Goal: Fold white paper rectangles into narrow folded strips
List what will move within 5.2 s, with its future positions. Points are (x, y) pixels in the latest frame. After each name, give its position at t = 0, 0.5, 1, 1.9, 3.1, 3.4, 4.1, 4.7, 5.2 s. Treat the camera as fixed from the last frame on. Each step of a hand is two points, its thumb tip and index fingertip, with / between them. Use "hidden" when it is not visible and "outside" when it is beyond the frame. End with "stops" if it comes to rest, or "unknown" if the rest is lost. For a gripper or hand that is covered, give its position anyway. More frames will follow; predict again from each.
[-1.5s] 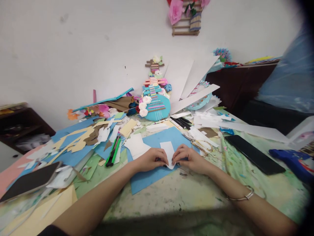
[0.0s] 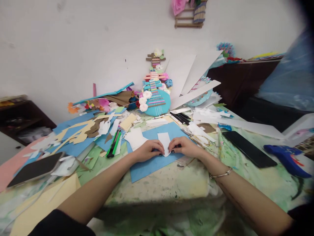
left hand: (163, 154)/(166, 156) (164, 152)/(166, 153) (164, 152)/(165, 151) (163, 153)/(166, 155) (171, 167)/(170, 158) (174, 176)/(171, 159) (173, 181)/(172, 159) (172, 182)/(171, 159) (170, 183)/(170, 159)
right hand: (172, 151)/(169, 153) (172, 150)/(168, 154) (170, 151)/(168, 150) (171, 151)/(169, 151) (171, 152)/(171, 151) (170, 152)/(171, 150) (170, 153)/(173, 150) (171, 152)/(174, 149) (166, 154)/(170, 153)

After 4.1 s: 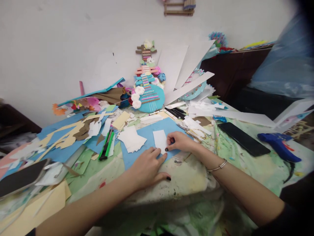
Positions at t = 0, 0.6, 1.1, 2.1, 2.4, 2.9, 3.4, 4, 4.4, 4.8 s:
left hand: (171, 178)/(169, 156) (170, 179)/(168, 155) (168, 181)/(167, 156) (168, 182)/(167, 156) (167, 181)/(168, 155) (170, 181)/(168, 155) (167, 166)/(169, 151) (155, 149)/(158, 143) (158, 147)/(163, 149) (160, 152)/(162, 153)
right hand: (166, 150)/(169, 146) (168, 148)/(171, 145) (162, 151)/(167, 149) (161, 151)/(168, 147) (157, 147)/(164, 146) (155, 135)/(155, 133) (158, 134)/(156, 132) (169, 133)/(163, 134) (172, 146)/(163, 142) (170, 148)/(166, 149)

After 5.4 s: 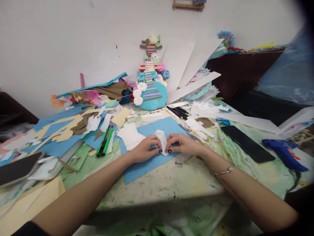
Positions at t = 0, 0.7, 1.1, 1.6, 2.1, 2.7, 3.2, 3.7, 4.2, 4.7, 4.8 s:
left hand: (162, 150)/(162, 152) (162, 150)/(161, 152) (162, 150)/(161, 151) (160, 150)/(161, 151) (160, 150)/(160, 151) (160, 150)/(160, 151) (163, 159)/(166, 156) (162, 161)/(164, 158) (162, 162)/(163, 159) (157, 158)/(164, 158) (157, 157)/(163, 157)
right hand: (168, 151)/(166, 152) (168, 150)/(166, 150) (168, 150)/(167, 150) (169, 150)/(167, 149) (168, 150)/(166, 149) (169, 149)/(166, 149) (169, 150)/(167, 149) (170, 151)/(169, 150) (171, 155)/(167, 156) (174, 158)/(166, 160) (174, 158)/(165, 160)

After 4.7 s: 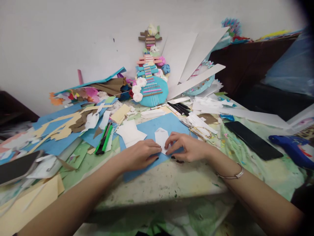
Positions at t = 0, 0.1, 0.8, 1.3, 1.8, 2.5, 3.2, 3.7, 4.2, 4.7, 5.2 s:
left hand: (158, 155)/(164, 156) (157, 155)/(164, 155) (157, 156)/(164, 157) (157, 159)/(164, 159) (157, 160)/(167, 158) (157, 163)/(167, 159) (158, 160)/(165, 157) (159, 157)/(165, 155) (163, 153)/(165, 153) (162, 155)/(165, 154) (161, 160)/(167, 158)
right hand: (176, 156)/(167, 158) (175, 156)/(166, 158) (176, 157)/(166, 159) (176, 157)/(167, 161) (176, 159)/(168, 162) (173, 151)/(168, 152) (170, 150)/(169, 151) (173, 150)/(166, 151) (170, 147)/(166, 146) (170, 148)/(167, 150) (171, 150)/(170, 151)

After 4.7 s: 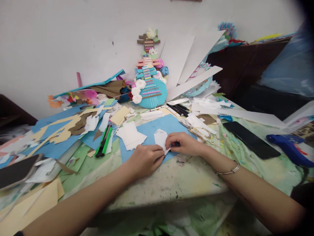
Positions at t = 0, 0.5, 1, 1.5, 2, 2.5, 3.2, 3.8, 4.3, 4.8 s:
left hand: (163, 156)/(165, 155) (161, 161)/(167, 159) (161, 160)/(167, 159) (160, 160)/(167, 159) (161, 159)/(167, 157) (168, 167)/(170, 156) (174, 183)/(170, 155) (175, 188)/(169, 155) stops
right hand: (170, 149)/(168, 151) (171, 151)/(170, 152) (170, 149)/(168, 150) (169, 149)/(168, 149) (169, 149)/(168, 147) (169, 149)/(168, 147) (170, 148)/(172, 146) (169, 147)/(175, 144) (161, 150)/(169, 144) (159, 150)/(167, 144)

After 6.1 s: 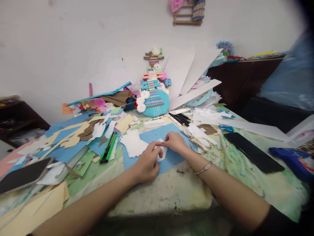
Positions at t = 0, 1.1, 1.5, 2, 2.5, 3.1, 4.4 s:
small white paper rectangle: (161, 150) (161, 146) (164, 143) (162, 143) (163, 150) (163, 155) (163, 151)
left hand: (154, 164)/(162, 160) (150, 140)/(146, 132) (167, 161)/(158, 146) (154, 144)/(151, 141) (154, 148)/(156, 148) (151, 160)/(155, 162) (150, 157)/(153, 158)
right hand: (163, 143)/(166, 142) (170, 137)/(165, 135) (174, 135)/(171, 133) (173, 142)/(167, 139) (173, 144)/(170, 143) (177, 156)/(175, 157) (177, 153)/(175, 154)

